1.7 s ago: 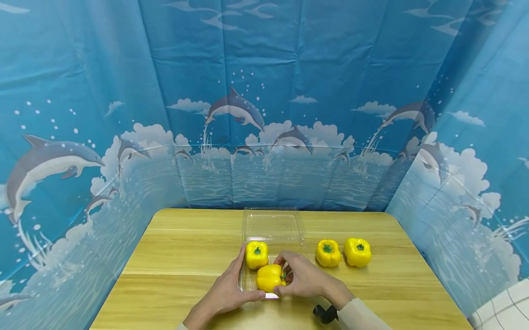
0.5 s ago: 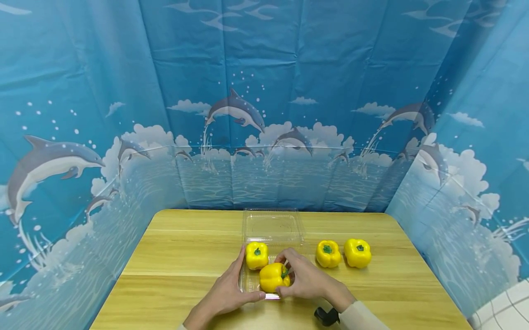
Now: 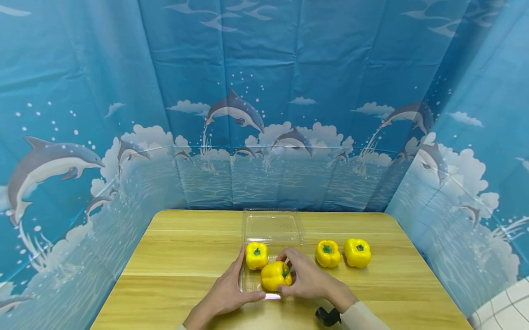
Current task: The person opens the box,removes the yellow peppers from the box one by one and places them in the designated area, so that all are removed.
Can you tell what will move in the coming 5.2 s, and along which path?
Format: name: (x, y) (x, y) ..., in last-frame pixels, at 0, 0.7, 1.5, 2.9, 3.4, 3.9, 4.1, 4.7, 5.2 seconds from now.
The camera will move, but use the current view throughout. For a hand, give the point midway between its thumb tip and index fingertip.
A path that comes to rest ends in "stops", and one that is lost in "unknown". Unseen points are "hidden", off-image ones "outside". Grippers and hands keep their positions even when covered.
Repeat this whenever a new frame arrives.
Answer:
yellow bell pepper: (276, 276) (279, 274) (284, 272) (299, 269) (305, 268) (309, 267) (311, 267) (318, 268) (322, 269)
right hand: (284, 275) (287, 272) (291, 270) (304, 268) (309, 267) (313, 266) (315, 266) (321, 266) (325, 266)

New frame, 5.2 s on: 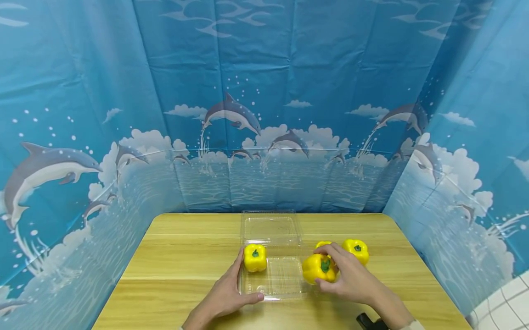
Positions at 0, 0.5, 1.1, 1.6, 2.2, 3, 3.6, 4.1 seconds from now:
yellow bell pepper: (319, 270) (323, 270) (327, 270) (330, 272) (333, 275) (334, 281) stops
right hand: (322, 267) (326, 266) (330, 267) (332, 268) (335, 272) (335, 279) stops

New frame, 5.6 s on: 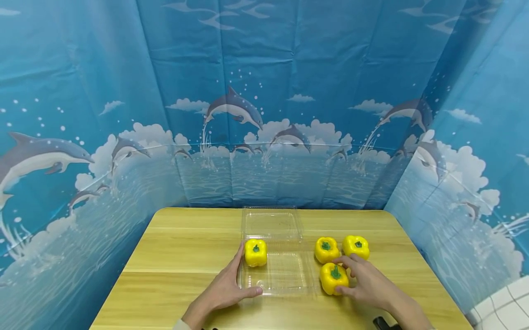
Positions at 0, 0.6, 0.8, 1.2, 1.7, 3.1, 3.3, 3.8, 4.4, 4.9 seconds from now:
right hand: (340, 278) (340, 275) (339, 275) (336, 272) (328, 267) (299, 259) (296, 258) (291, 256) (285, 254) (279, 251)

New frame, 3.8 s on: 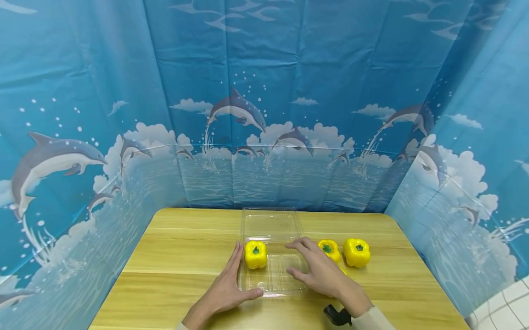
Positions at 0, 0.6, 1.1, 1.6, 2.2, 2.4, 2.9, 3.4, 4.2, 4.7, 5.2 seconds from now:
yellow bell pepper: (255, 255) (255, 255) (255, 255) (255, 255) (255, 255) (255, 255) (256, 255) (258, 255) (263, 258) (270, 259) (280, 260)
right hand: (293, 258) (287, 256) (280, 253) (273, 251) (263, 252) (262, 252) (261, 253) (262, 253) (267, 255) (275, 256) (283, 258)

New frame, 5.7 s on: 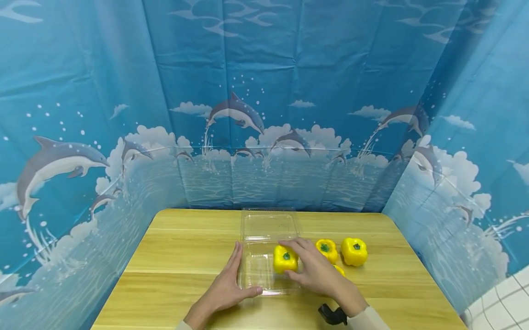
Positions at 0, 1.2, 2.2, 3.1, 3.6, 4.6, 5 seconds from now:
yellow bell pepper: (285, 259) (313, 255) (337, 250) (352, 251) (359, 256) (360, 273) (362, 277)
right hand: (289, 257) (317, 253) (341, 248) (356, 247) (362, 252) (364, 269) (365, 272)

